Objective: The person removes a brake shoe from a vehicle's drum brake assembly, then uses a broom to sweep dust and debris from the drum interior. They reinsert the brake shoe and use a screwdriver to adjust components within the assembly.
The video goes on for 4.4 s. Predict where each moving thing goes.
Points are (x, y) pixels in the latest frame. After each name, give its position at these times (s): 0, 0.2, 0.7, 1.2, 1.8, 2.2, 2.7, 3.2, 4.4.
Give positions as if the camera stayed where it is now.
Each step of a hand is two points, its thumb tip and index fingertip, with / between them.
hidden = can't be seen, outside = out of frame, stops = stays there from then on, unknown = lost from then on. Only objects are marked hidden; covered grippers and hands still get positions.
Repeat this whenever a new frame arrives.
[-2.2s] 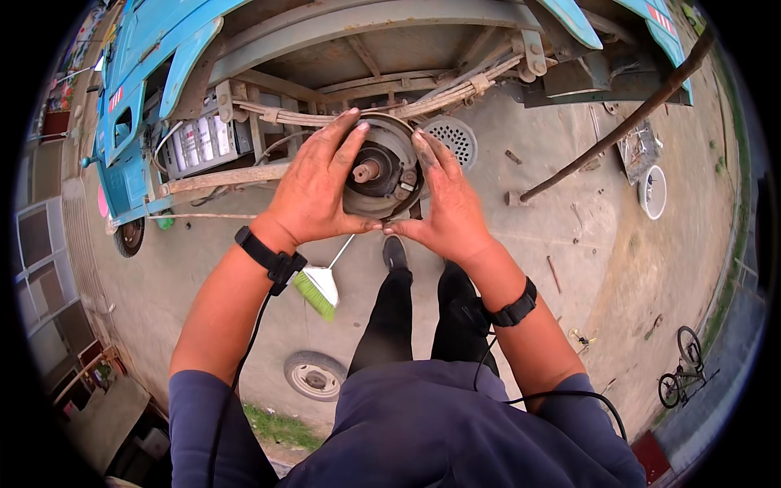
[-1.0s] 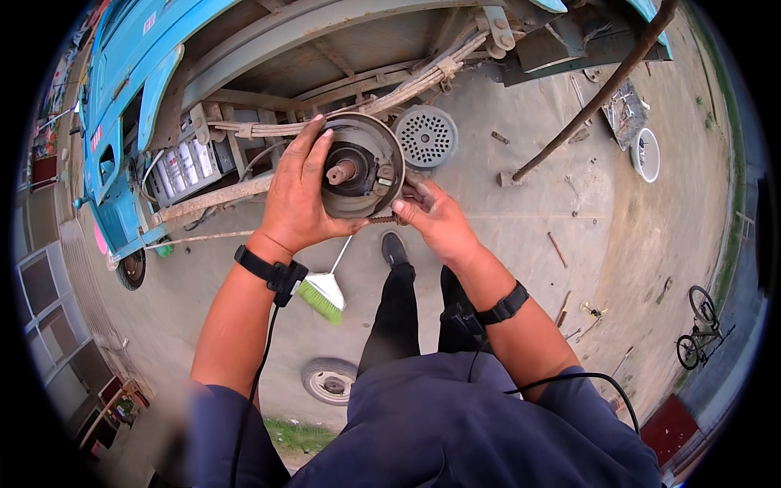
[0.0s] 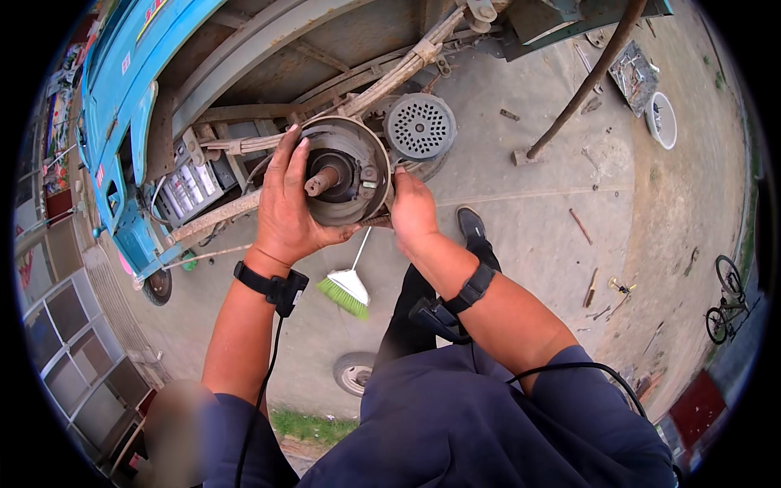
thin rusty brake rod: (238, 248) (238, 248) (238, 248) (261, 240) (262, 239) (261, 237) (257, 239) stops
left hand: (358, 224)/(306, 136) (351, 222)/(288, 147) (334, 238)/(346, 234) (362, 222)/(366, 219) (360, 222)/(367, 216) (312, 226)/(327, 226) (315, 225)/(327, 228) (319, 226)/(332, 227) (293, 233)/(302, 235)
right hand: (399, 168)/(381, 174) (403, 165)/(383, 174) (404, 222)/(401, 207) (403, 225)/(406, 210) (398, 227)/(402, 213) (394, 227)/(401, 216) (399, 224)/(403, 214) (394, 229)/(402, 215) (393, 227)/(398, 214)

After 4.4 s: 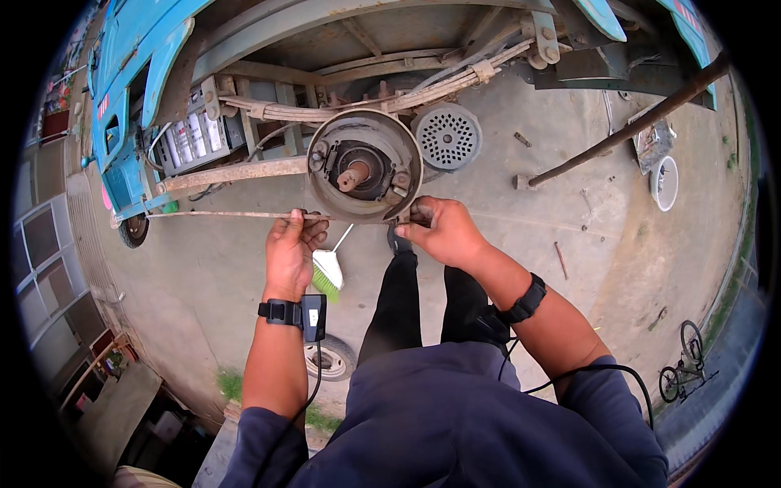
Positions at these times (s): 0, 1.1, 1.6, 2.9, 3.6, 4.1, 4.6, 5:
right hand: (400, 229)/(406, 217) (403, 230)/(411, 219) (407, 227)/(411, 214) (410, 225)/(417, 222) (421, 223)/(426, 221) (408, 225)/(415, 223) stops

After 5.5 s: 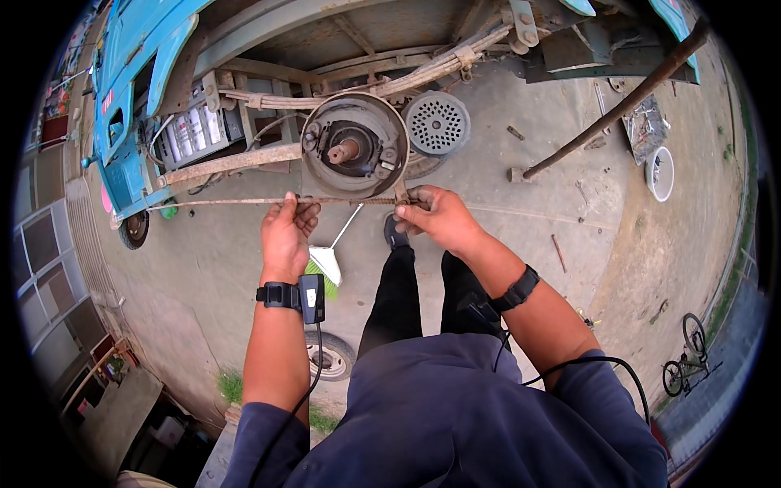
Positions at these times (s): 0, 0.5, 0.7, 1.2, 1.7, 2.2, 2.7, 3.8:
right hand: (395, 208)/(398, 205) (398, 203)/(398, 204) (397, 191)/(396, 194) (399, 189)/(394, 194) (398, 189)/(396, 195) (398, 188)/(395, 194) (395, 189)/(394, 195) (388, 190)/(386, 196)

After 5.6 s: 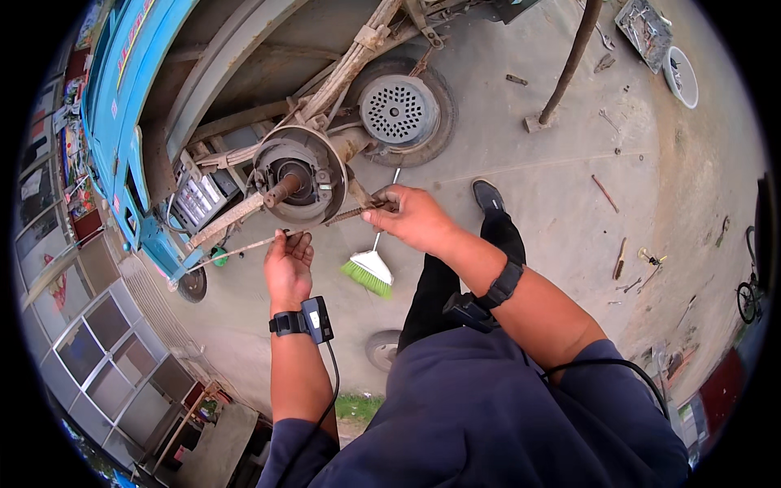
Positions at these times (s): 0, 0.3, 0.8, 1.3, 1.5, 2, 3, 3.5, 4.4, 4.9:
thin rusty brake rod: (269, 240) (259, 247) (266, 239) (247, 245) stops
left hand: (277, 231)/(287, 231) (270, 237)/(281, 234) (282, 231)/(298, 240) (293, 202)/(315, 211) (283, 206)/(304, 204) (283, 194)/(317, 181) (307, 180)/(331, 171) (305, 180)/(330, 170) (316, 189)/(319, 202) (307, 195)/(317, 214)
right hand: (366, 217)/(377, 206) (360, 221)/(371, 215) (377, 192)/(393, 179) (310, 148)/(320, 134) (287, 169)/(293, 130) (283, 190)/(301, 120) (302, 152)/(313, 128) (291, 167)/(299, 144) (340, 179)/(331, 142) (340, 182)/(327, 149)

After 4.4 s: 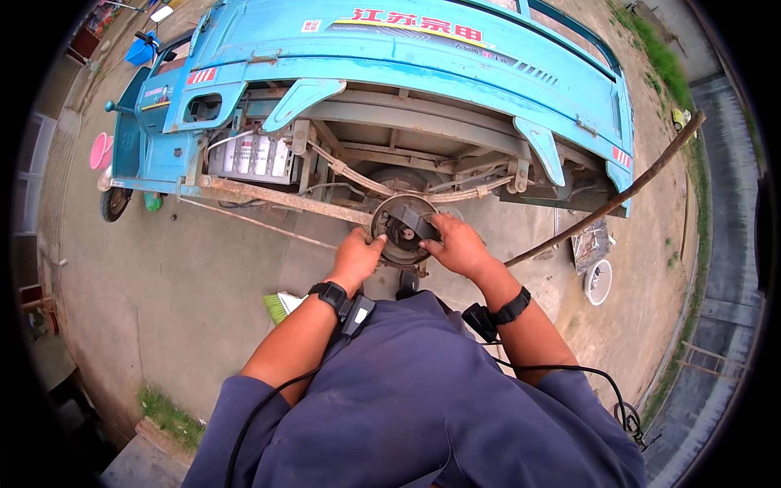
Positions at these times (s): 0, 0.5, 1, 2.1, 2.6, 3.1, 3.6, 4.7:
pair of curved brake shoes: (406, 228) (405, 230) (407, 232) (406, 234) (388, 255) (377, 314) (378, 385) (307, 439)
left hand: (382, 237)/(371, 244) (382, 237)/(369, 252) (391, 231)/(381, 239) (379, 243)/(375, 229) (362, 268)/(360, 244) (353, 317)/(349, 296) (361, 393)/(358, 384) (333, 443)/(334, 434)
right hand: (423, 246)/(429, 222) (420, 247)/(425, 225) (419, 246)/(425, 222) (430, 243)/(434, 225) (418, 270)/(423, 248) (407, 306)/(399, 279) (393, 367)/(384, 355) (322, 436)/(310, 426)

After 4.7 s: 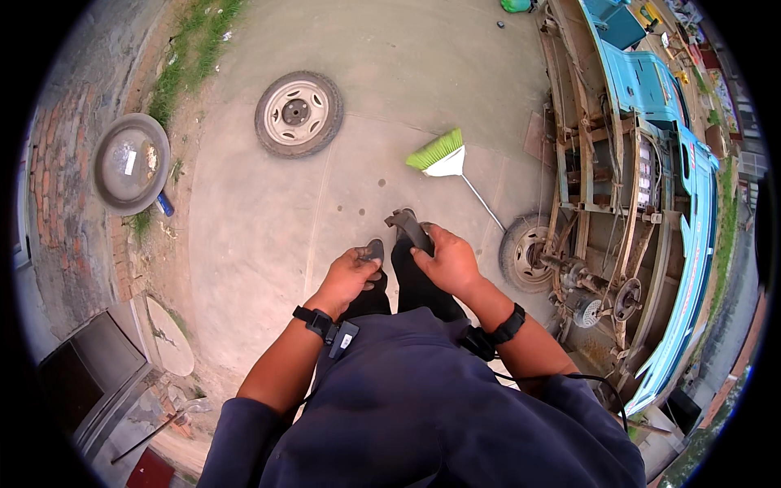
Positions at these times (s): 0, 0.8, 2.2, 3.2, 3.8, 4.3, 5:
pair of curved brake shoes: (410, 231) (356, 196) (346, 175) stops
left hand: (377, 262)/(369, 253) (304, 265)/(298, 259) (311, 225)/(306, 211) (482, 209)/(488, 193) (629, 276)/(634, 273) (627, 282)/(632, 282) (591, 220)/(592, 212)
right hand: (416, 252)/(425, 230) (358, 203)/(364, 194) (474, 261)/(480, 256) (461, 359)/(458, 357) (492, 361)/(486, 359) stops

